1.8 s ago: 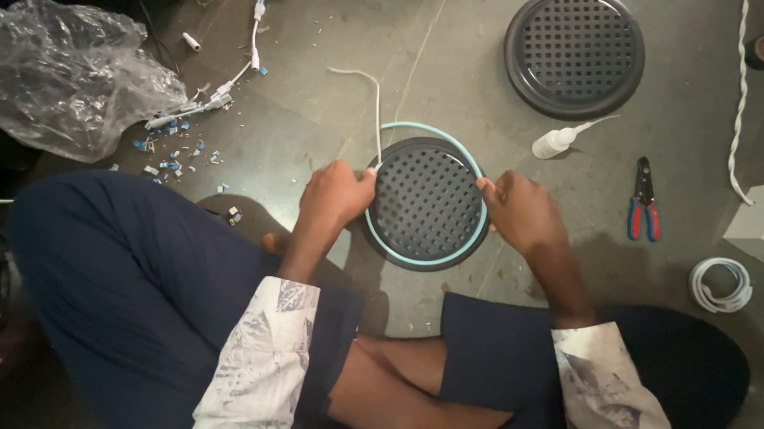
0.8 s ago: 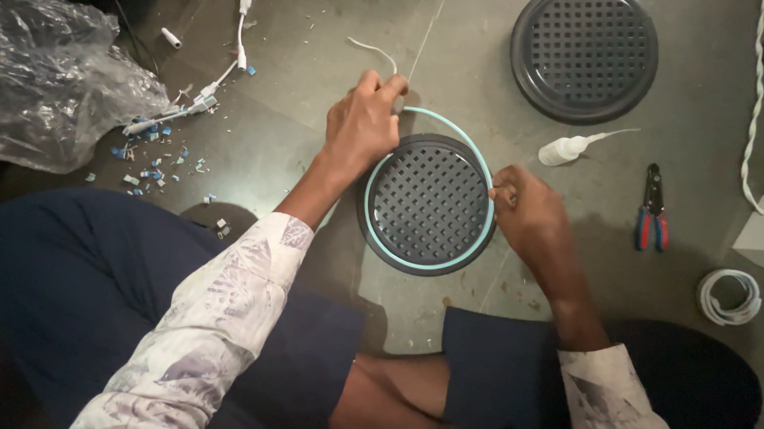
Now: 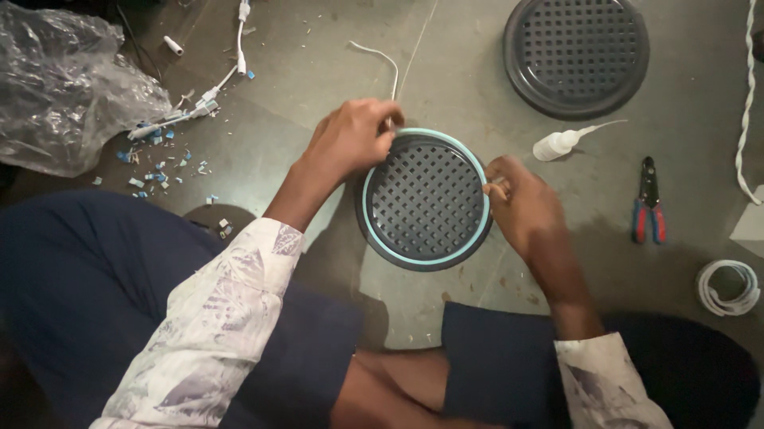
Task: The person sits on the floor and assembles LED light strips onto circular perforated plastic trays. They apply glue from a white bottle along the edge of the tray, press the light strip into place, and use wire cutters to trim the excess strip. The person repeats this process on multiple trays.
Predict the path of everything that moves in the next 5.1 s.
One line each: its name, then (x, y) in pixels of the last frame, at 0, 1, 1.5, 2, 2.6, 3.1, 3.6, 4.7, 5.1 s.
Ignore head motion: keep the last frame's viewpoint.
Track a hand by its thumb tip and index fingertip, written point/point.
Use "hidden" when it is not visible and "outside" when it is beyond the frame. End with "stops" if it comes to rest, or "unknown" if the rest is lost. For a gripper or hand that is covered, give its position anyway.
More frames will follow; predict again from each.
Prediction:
red and blue wire cutters: (648, 204) (648, 204) (648, 204) (648, 204) (642, 196) (532, 201) (438, 192) (429, 191) (436, 186)
left hand: (387, 133)/(396, 122) (396, 147)/(400, 139) (403, 136)/(402, 132) (400, 136)/(400, 133) (404, 131)/(401, 127) (414, 135)/(413, 129) (416, 139)/(416, 130) (417, 138)/(417, 133) (417, 136)/(414, 144)
right hand: (487, 187)/(491, 176) (481, 211)/(488, 195) (485, 207)/(489, 198) (565, 198)/(588, 190) (614, 214)/(649, 207) (542, 223)/(530, 222) (442, 186)/(440, 210) (430, 174)/(431, 201) (433, 179)/(428, 205)

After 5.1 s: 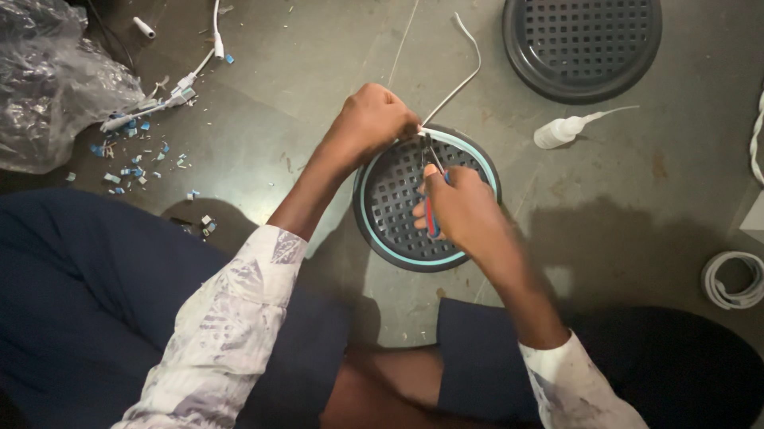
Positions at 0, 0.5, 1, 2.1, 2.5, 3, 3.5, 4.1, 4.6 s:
red and blue wire cutters: (433, 179) (431, 179) (432, 178) (425, 180) (424, 183) (430, 171) (421, 178) (506, 160) (583, 191)
left hand: (411, 124)/(409, 132) (419, 131)/(413, 144) (418, 136)/(411, 147) (413, 144)/(414, 150) (416, 143)/(421, 150) (410, 143)/(409, 147) (407, 153)/(408, 153) (369, 96)/(356, 109) (401, 129)/(395, 106)
right hand: (429, 168)/(424, 195) (433, 170)/(428, 169) (429, 177)/(434, 158) (425, 177)/(416, 178) (421, 178)/(417, 184) (423, 180)/(435, 188) (420, 179)/(409, 176) (503, 176)/(516, 172) (498, 165)/(499, 144)

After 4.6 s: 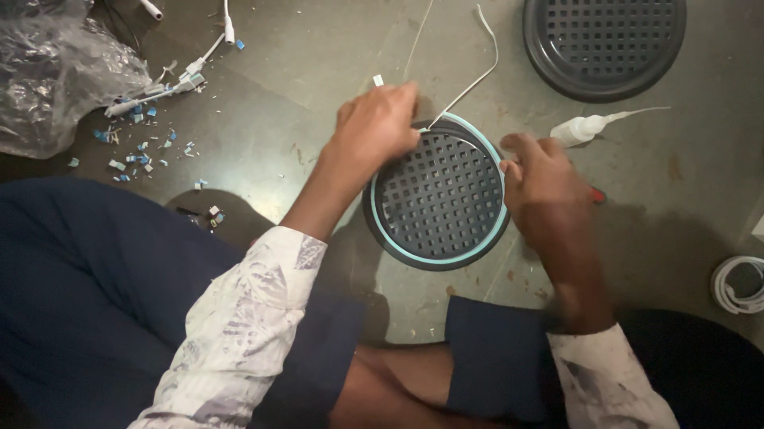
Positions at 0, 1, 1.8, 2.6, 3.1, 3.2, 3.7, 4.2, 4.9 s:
left hand: (409, 130)/(404, 106) (414, 122)/(428, 114) (415, 121)/(430, 115) (437, 122)/(428, 110) (419, 121)/(416, 105) (408, 127)/(407, 119) (422, 119)/(437, 114) (416, 132)/(434, 118) (403, 132)/(435, 123)
right hand: (506, 164)/(507, 144) (503, 162)/(496, 142) (496, 160)/(482, 130) (496, 174)/(499, 141) (496, 157)/(507, 151) (497, 150)/(507, 147) (499, 150)/(487, 137) (498, 153)/(484, 132) (491, 160)/(477, 140)

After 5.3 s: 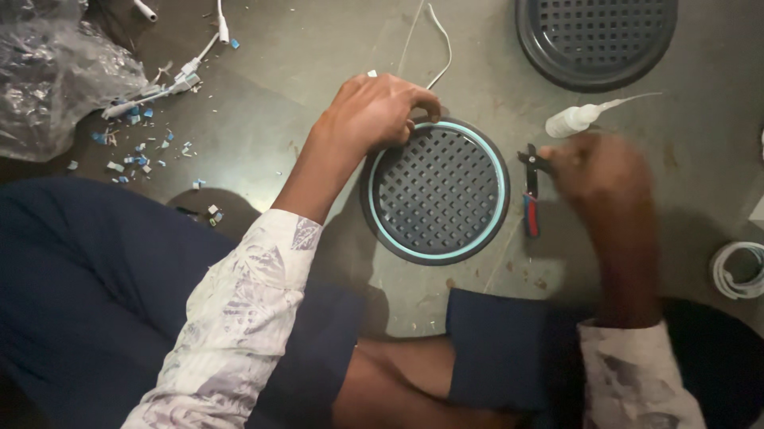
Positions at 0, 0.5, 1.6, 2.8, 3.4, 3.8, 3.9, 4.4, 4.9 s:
white glue bottle: (573, 120) (579, 110) (571, 177) (560, 203) (561, 201) (575, 195) (572, 191) (545, 158) (523, 145)
right hand: (545, 154)/(573, 149) (558, 115)/(571, 105) (554, 184)/(574, 165) (546, 205)/(562, 184) (544, 204)/(565, 181) (557, 199)/(575, 179) (553, 195)/(569, 173) (529, 162)/(543, 142) (521, 157)/(534, 137)

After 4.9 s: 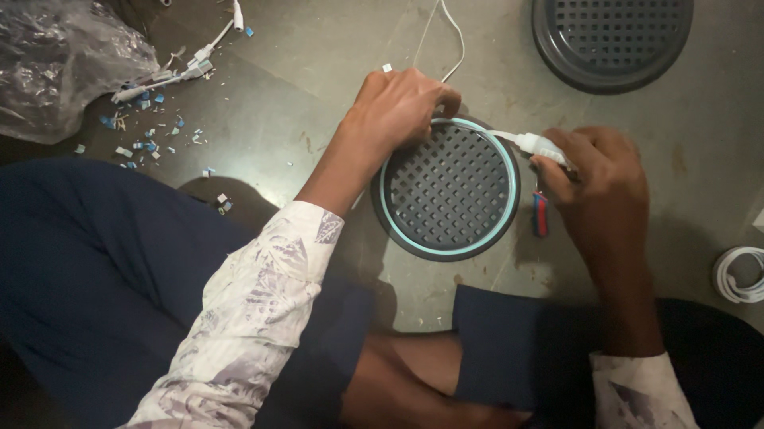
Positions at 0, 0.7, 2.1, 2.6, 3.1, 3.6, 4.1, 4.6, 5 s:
white glue bottle: (543, 149) (574, 158) (570, 151) (563, 156) (550, 162) (530, 166) (508, 148) (508, 139) (507, 140)
left hand: (421, 125)/(445, 109) (420, 127)/(446, 111) (418, 133)/(442, 127) (418, 140)/(443, 130) stops
right hand: (539, 161)/(552, 142) (565, 170)/(579, 152) (562, 153)/(565, 142) (557, 156)/(561, 147) (542, 165)/(549, 150) (519, 172)/(531, 152) (508, 156)/(517, 141) (502, 153)/(510, 129) (502, 149)/(510, 131)

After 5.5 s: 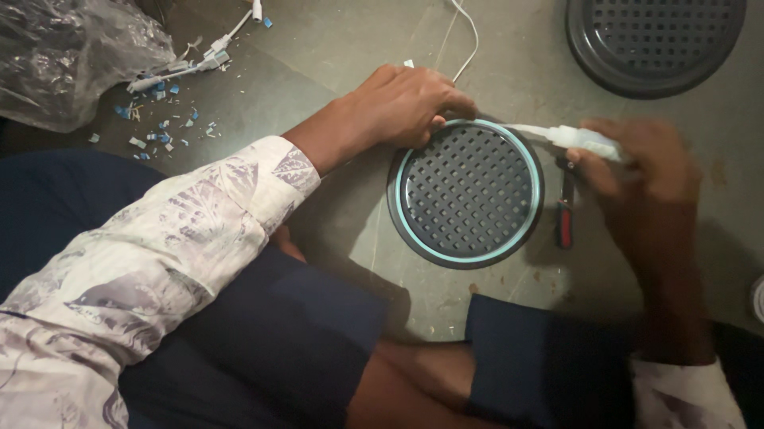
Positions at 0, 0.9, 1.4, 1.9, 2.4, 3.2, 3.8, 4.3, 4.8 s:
light blue LED strip with white lead: (467, 260) (458, 256) (459, 257) (457, 257) (460, 258) (458, 260) (460, 261) (466, 249) (471, 237)
round black perforated tray: (466, 192) (466, 192) (466, 192) (466, 192) (466, 192) (466, 192) (466, 192) (466, 192) (477, 172)
white glue bottle: (585, 142) (658, 124) stops
left hand: (437, 128)/(470, 116) (433, 123)/(468, 112) (433, 124)/(469, 110) (435, 125)/(471, 111) (435, 127)/(472, 111) (432, 130)/(467, 115) (428, 129)/(462, 110) (401, 106)/(395, 104) (428, 113)/(399, 134)
right hand: (571, 152)/(591, 133) (649, 128)/(680, 123) (608, 173)/(661, 168) (578, 174)/(608, 169) (581, 168)/(604, 161) (581, 169)/(600, 162) (581, 166)/(599, 160) (562, 169)/(567, 168) (534, 153)/(548, 172)

